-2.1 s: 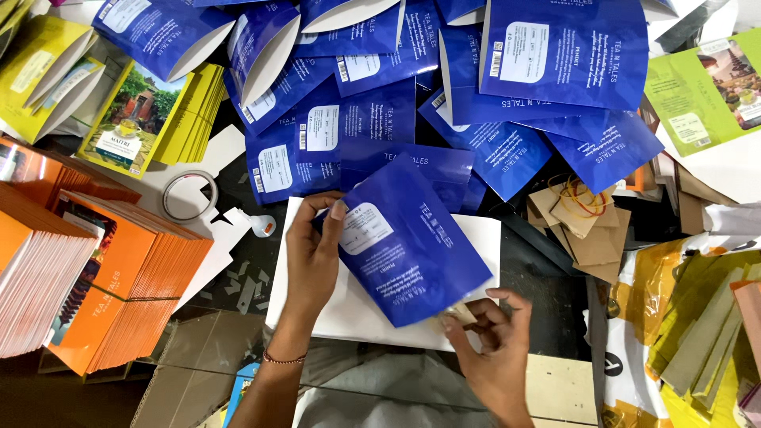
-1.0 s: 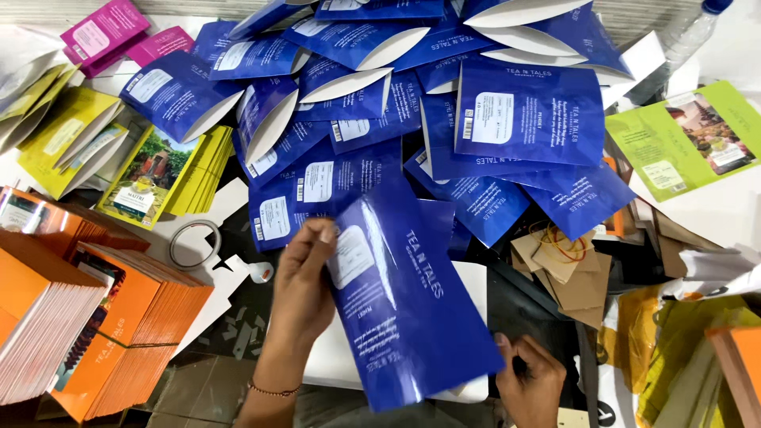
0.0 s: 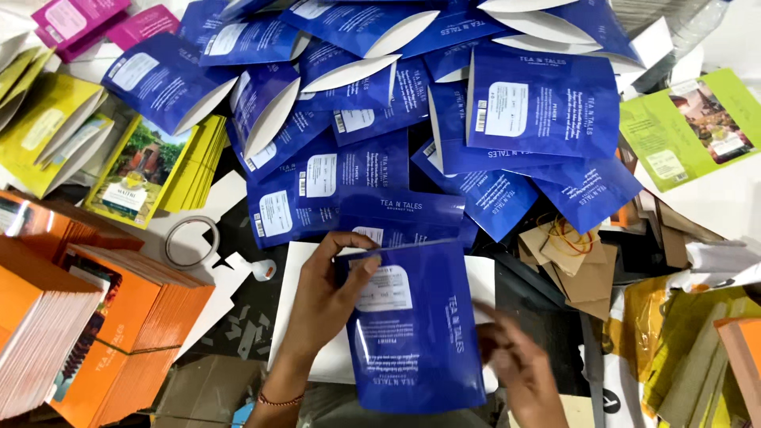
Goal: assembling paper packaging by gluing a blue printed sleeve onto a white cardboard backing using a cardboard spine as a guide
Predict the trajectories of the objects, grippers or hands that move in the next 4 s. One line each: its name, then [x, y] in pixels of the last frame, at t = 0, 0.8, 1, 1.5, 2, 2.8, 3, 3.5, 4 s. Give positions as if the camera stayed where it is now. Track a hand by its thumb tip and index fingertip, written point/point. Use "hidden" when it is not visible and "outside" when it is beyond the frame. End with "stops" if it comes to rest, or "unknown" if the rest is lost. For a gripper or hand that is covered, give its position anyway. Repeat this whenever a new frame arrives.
blue printed paper sleeve: [414, 327] [423, 294] [422, 293] [411, 292] [421, 292] outside outside outside hidden
left hand: [373, 259]/[371, 248] [423, 298]/[365, 234] [423, 297]/[364, 235] [419, 290]/[362, 240] [425, 296]/[362, 233] outside outside [564, 50]/[548, 15] [402, 323]/[404, 285]
right hand: [491, 349]/[470, 304] [467, 335]/[467, 318] [464, 338]/[465, 315] [452, 344]/[450, 323] [459, 333]/[461, 319] [442, 366]/[457, 328] [450, 372]/[459, 351] [443, 378]/[467, 373] [411, 384]/[423, 382]

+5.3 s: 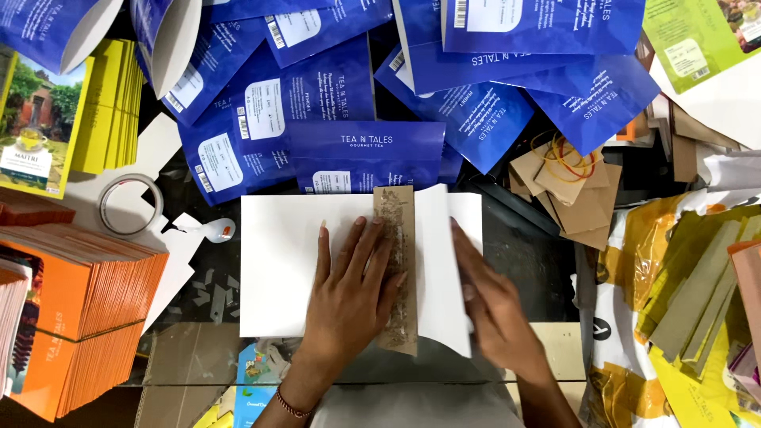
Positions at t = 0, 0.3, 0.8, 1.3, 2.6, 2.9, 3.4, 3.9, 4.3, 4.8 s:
small white glue bottle: [215, 231] [215, 231] [215, 231] [213, 232] [340, 317] [338, 290] [340, 232] [194, 209] [190, 227] [199, 240]
blue printed paper sleeve: [357, 267] [343, 264] [345, 263] [338, 264] [339, 260] [338, 258] [344, 265] [341, 266] [342, 265] [338, 260]
left hand: [402, 271]/[391, 238] [386, 273]/[391, 232] [261, 281]/[274, 273] [221, 242]/[200, 220] [360, 323]/[354, 310] [357, 292]/[352, 279] [360, 234]/[351, 225] [212, 212]/[198, 203] [210, 224]/[197, 213] [171, 284]/[108, 254]
right hand: [463, 284]/[451, 231] [403, 280]/[400, 231] [406, 279]/[400, 232] [409, 281]/[399, 235] [406, 298]/[405, 260] [407, 299]/[405, 262] [408, 299]/[405, 263] [408, 302]/[404, 262] [405, 302]/[399, 261] [404, 304]/[396, 263]

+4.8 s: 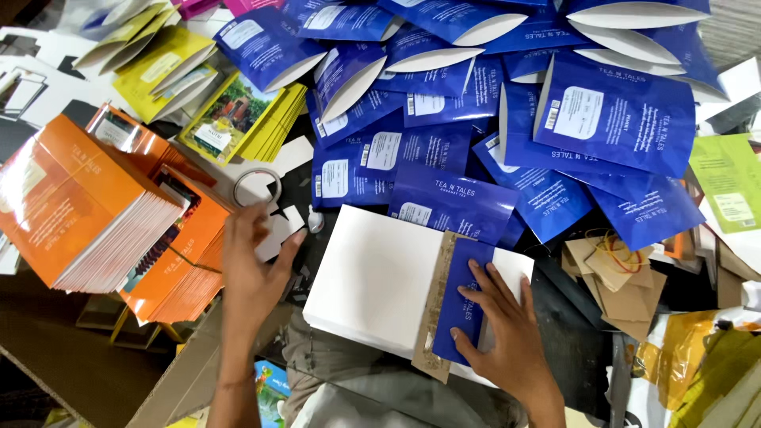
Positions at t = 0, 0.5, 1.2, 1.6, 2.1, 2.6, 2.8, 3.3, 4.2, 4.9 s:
small white glue bottle: [315, 220] [315, 220] [315, 220] [315, 220] [308, 211] [306, 240] [325, 266] [425, 403] [390, 316] [406, 280]
blue printed paper sleeve: [396, 283] [399, 283] [403, 280] [406, 276] stops
left hand: [299, 235]/[267, 201] outside [416, 410]/[419, 416] [296, 216]/[291, 198] [313, 214]/[315, 210] [306, 247]/[299, 238] [325, 274]/[323, 267] [410, 400]/[417, 402] [393, 322]/[396, 313] [413, 289]/[412, 282]

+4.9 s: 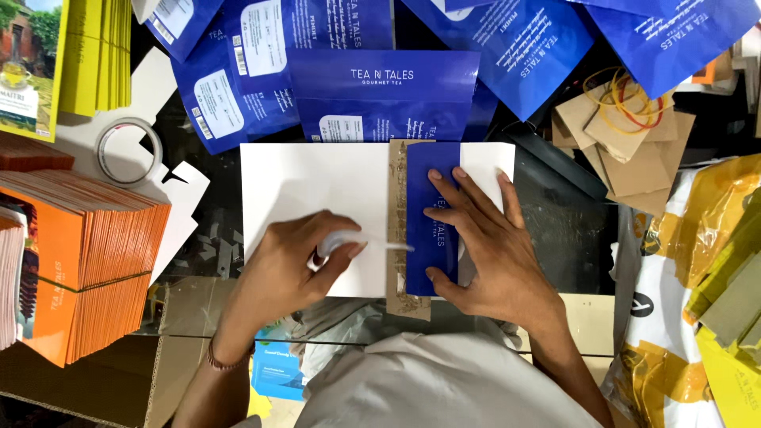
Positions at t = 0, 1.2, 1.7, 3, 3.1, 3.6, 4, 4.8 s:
small white glue bottle: [342, 243] [116, 184] [213, 169] [221, 171] stops
blue printed paper sleeve: [350, 218] [346, 225] [350, 224] [351, 224] [352, 222] [406, 231] [399, 221] [398, 221]
left hand: [358, 247]/[356, 236] [134, 192]/[128, 186] [227, 172]/[212, 181] [269, 230]/[236, 228] [260, 241]/[240, 256] [390, 235]/[390, 150] [409, 215]/[411, 166] [410, 206]/[419, 160]

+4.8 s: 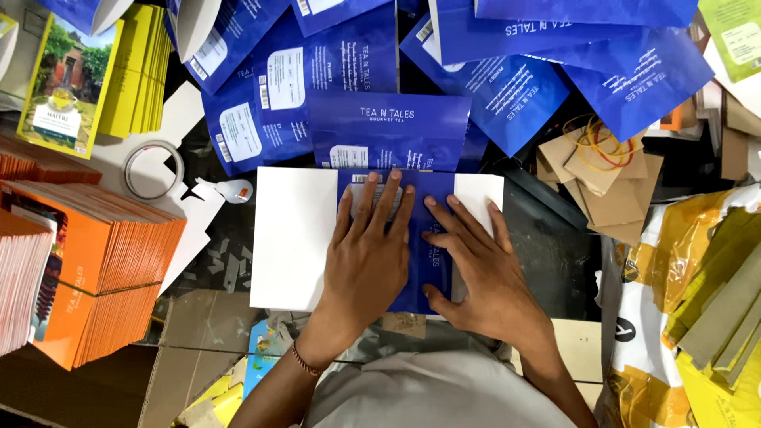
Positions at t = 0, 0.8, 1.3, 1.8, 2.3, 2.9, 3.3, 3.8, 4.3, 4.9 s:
brown cardboard strip: [404, 326] [404, 326] [404, 326] [404, 326] [404, 326] [404, 326] [404, 326] [404, 326] [407, 332] [426, 341]
blue printed paper sleeve: [394, 243] [395, 242] [395, 242] [395, 241] [395, 242] [395, 242] [396, 244] [394, 247] [396, 248] [382, 212]
left hand: [405, 229]/[414, 188] [401, 233]/[413, 192] [404, 284]/[415, 245] [401, 337]/[411, 308] [403, 280]/[416, 249] [406, 259]/[410, 230] [401, 318]/[411, 289] [348, 273]/[331, 249] [357, 272]/[348, 255] [327, 264]/[328, 239]
right hand: [426, 287]/[427, 247] [424, 286]/[426, 244] [428, 284]/[427, 243] [425, 284]/[427, 241] [426, 284]/[426, 239] [426, 287]/[430, 243] [426, 285]/[432, 246] [430, 287]/[433, 249] [418, 349]/[411, 354] [444, 381]/[472, 387]

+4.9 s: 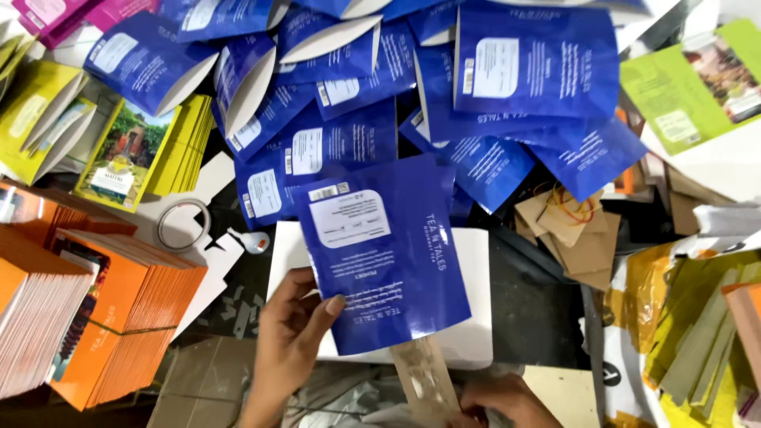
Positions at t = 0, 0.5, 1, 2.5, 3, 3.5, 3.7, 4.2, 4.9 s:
brown cardboard strip: [424, 378] [429, 318] [435, 313] [421, 297] [421, 298] [419, 296] [415, 295] [403, 295] [394, 301]
blue printed paper sleeve: [384, 256] [379, 100] [479, 40] [471, 73] stops
blue printed paper sleeve: [380, 354] [380, 354] [380, 354] [380, 354] [378, 287] [359, 284] [353, 283] stops
left hand: [337, 298]/[338, 277] [364, 158]/[343, 145] [492, 74]/[488, 85] [422, 297]/[414, 258] [421, 295]/[415, 258] [418, 292]/[416, 257] [413, 294]/[411, 255] [397, 290]/[397, 251] [238, 278]/[221, 263]
right hand: [442, 420]/[469, 426] [472, 393]/[476, 405] [477, 385]/[474, 401] [464, 321]/[494, 275] [483, 305]/[483, 319] [450, 305]/[449, 253] [431, 304]/[430, 256] [419, 300]/[413, 256] [421, 315]/[413, 265]

